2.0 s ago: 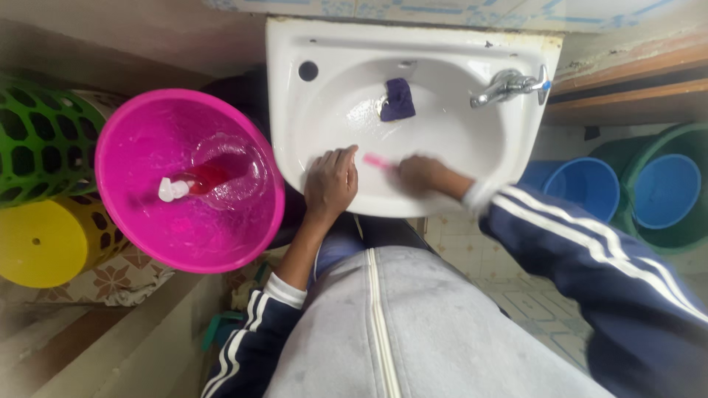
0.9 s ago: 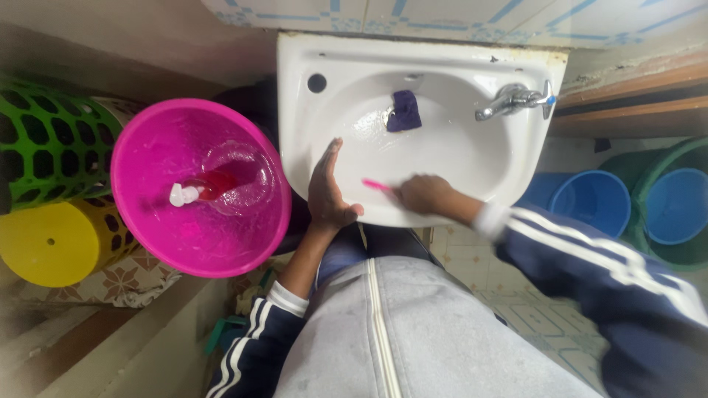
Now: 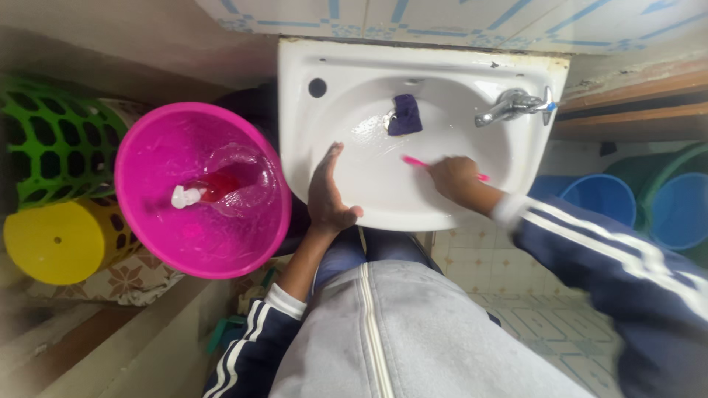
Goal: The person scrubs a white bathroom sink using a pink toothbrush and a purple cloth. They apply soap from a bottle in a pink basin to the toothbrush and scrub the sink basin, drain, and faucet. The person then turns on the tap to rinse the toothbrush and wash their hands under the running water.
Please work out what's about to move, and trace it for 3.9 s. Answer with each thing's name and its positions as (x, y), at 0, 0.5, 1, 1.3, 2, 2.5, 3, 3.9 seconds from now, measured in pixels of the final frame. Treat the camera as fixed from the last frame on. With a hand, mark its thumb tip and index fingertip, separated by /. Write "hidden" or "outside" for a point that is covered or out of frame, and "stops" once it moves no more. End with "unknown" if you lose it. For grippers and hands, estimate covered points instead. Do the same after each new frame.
pink toothbrush: (444, 169) (387, 167) (416, 148) (400, 156) (414, 173) (429, 153) (395, 182) (455, 167)
left hand: (362, 212)/(334, 150) (360, 213)/(313, 150) (359, 206)/(317, 145) (360, 205)/(317, 144) (359, 203)/(318, 144) (361, 203)/(321, 144) stops
right hand: (411, 184)/(422, 188) (377, 173)/(392, 180) (400, 147)/(411, 148) (388, 158)/(394, 157) (399, 174)/(414, 180) (412, 155)/(421, 164) (392, 182)/(401, 185) (432, 168)/(439, 169)

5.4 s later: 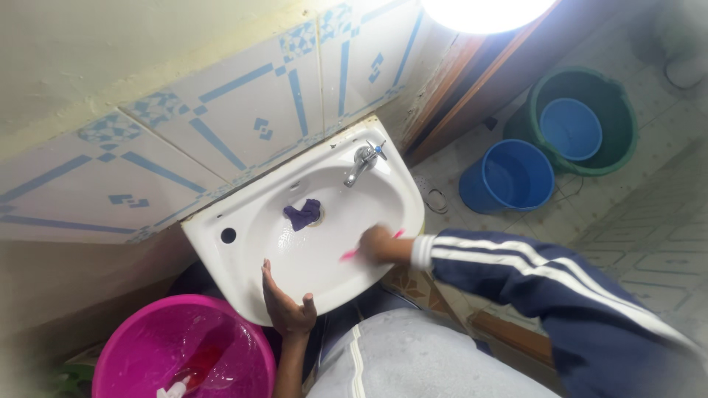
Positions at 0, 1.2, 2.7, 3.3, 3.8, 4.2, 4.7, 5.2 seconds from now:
pink toothbrush: (373, 245) (399, 218) (380, 230) (368, 207) (352, 220) (359, 210) (355, 229) (348, 227)
left hand: (311, 292)/(263, 268) (341, 245)/(335, 224) (324, 231)/(326, 231) (323, 264)/(318, 255) stops
right hand: (366, 255)/(370, 254) (395, 217)/(396, 217) (376, 231)/(376, 230) (367, 210)/(367, 210) (344, 218)/(358, 220) (354, 207)/(366, 217) (348, 227)/(363, 231) (344, 225)/(360, 231)

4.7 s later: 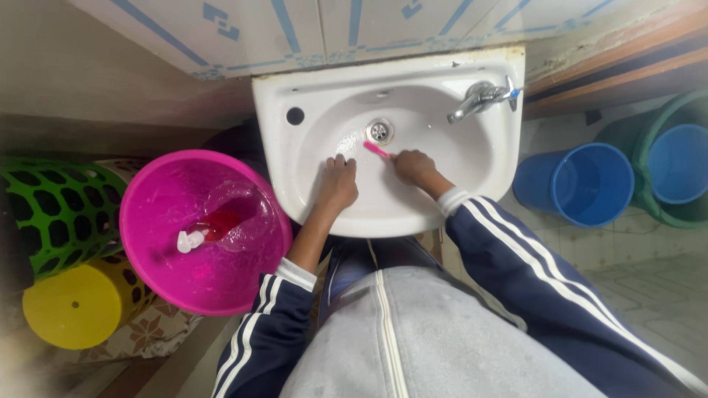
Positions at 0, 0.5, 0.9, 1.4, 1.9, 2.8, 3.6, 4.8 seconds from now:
pink toothbrush: (396, 159) (390, 153) (408, 163) (421, 153) (413, 165) (388, 152) (410, 150) (406, 138)
right hand: (390, 153)/(402, 165) (388, 150)/(399, 163) (405, 161)/(416, 170) (418, 148)/(430, 159) (415, 158)/(425, 167) (386, 149)/(397, 163) (410, 147)/(422, 161) (398, 138)/(412, 150)

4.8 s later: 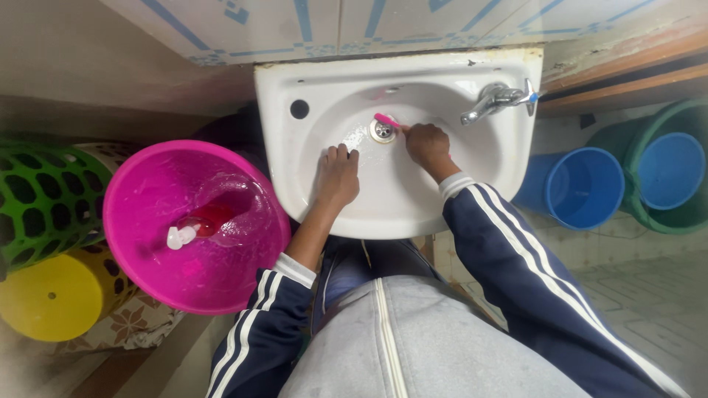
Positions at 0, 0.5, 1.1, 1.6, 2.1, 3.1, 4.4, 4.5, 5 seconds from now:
pink toothbrush: (407, 132) (409, 153) (402, 168) (430, 120) (421, 129) (416, 137) (374, 152) (393, 145) (418, 137)
purple cloth: (347, 155) (346, 152) hidden hidden hidden (345, 153) (351, 153) (351, 157) (351, 176)
left hand: (349, 173)/(352, 160) (348, 172)/(353, 160) (344, 164)/(347, 155) (342, 168)/(346, 157) (345, 173)/(346, 151) (343, 172)/(345, 159) (367, 180)/(350, 142) (367, 184)/(356, 155) (376, 192)/(361, 164)
right hand: (399, 131)/(412, 144) (406, 149)/(419, 160) (416, 153)/(425, 159) (425, 124)/(435, 133) (420, 125)/(429, 137) (413, 131)/(425, 141) (375, 149)/(385, 156) (389, 145)/(394, 151) (415, 134)/(423, 144)

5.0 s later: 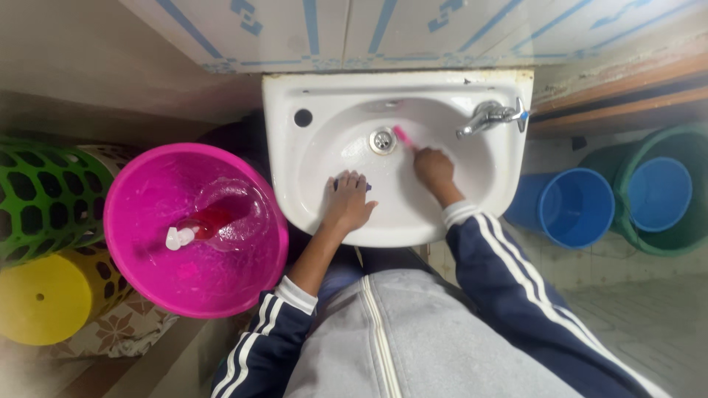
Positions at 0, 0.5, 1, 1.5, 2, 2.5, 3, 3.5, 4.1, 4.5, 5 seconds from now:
pink toothbrush: (417, 151) (402, 155) (411, 172) (405, 172) (424, 161) (409, 169) (420, 167) (421, 153) (413, 160) (407, 168) (397, 172)
purple cloth: (352, 186) (353, 182) (349, 180) (354, 178) (360, 174) (357, 169) stops
left hand: (376, 202)/(362, 174) (374, 200)/(362, 173) (373, 198)/(361, 170) (370, 197)/(360, 170) (366, 192)/(359, 168) (365, 193)/(357, 167) (370, 193)/(361, 166) (370, 193)/(361, 166) (366, 187)/(361, 165) stops
right hand: (415, 148)/(422, 158) (399, 154)/(410, 164) (406, 165)/(417, 175) (404, 168)/(417, 179) (412, 156)/(423, 169) (399, 163)/(411, 176) (413, 162)/(424, 175) (406, 155)/(423, 163) (415, 149)/(410, 164) (410, 154)/(409, 170) (398, 161)/(393, 173)

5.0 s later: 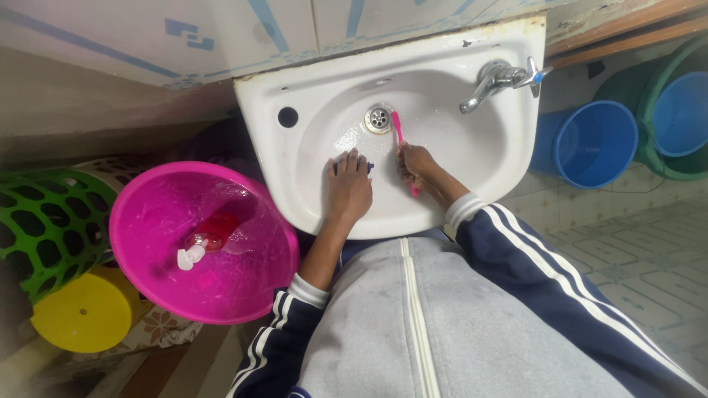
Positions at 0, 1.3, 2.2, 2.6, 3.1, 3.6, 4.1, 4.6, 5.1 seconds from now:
pink toothbrush: (404, 153) (472, 167) (460, 157) (424, 148) (420, 155) (384, 151) (312, 132) (308, 142) (327, 162)
purple cloth: (353, 167) (359, 129) stops
red soap bottle with white pump: (210, 235) (210, 235) (210, 235) (210, 235) (210, 223) (223, 168) (276, 94) (274, 95) (279, 99)
left hand: (370, 180)/(362, 156) (432, 188)/(425, 159) (413, 139)/(399, 113) (193, 249)/(162, 268) (163, 229)/(179, 219) (165, 162)/(204, 155) (249, 41)/(280, 73) (259, 54)/(278, 72) (255, 50)/(279, 79)
right hand: (403, 140)/(400, 155) (473, 166)/(479, 162) (464, 165)/(468, 179) (424, 158)/(431, 176) (424, 165)/(412, 162) (380, 144)/(367, 138) (300, 101)/(299, 115) (299, 113)/(296, 124) (324, 131)/(314, 150)

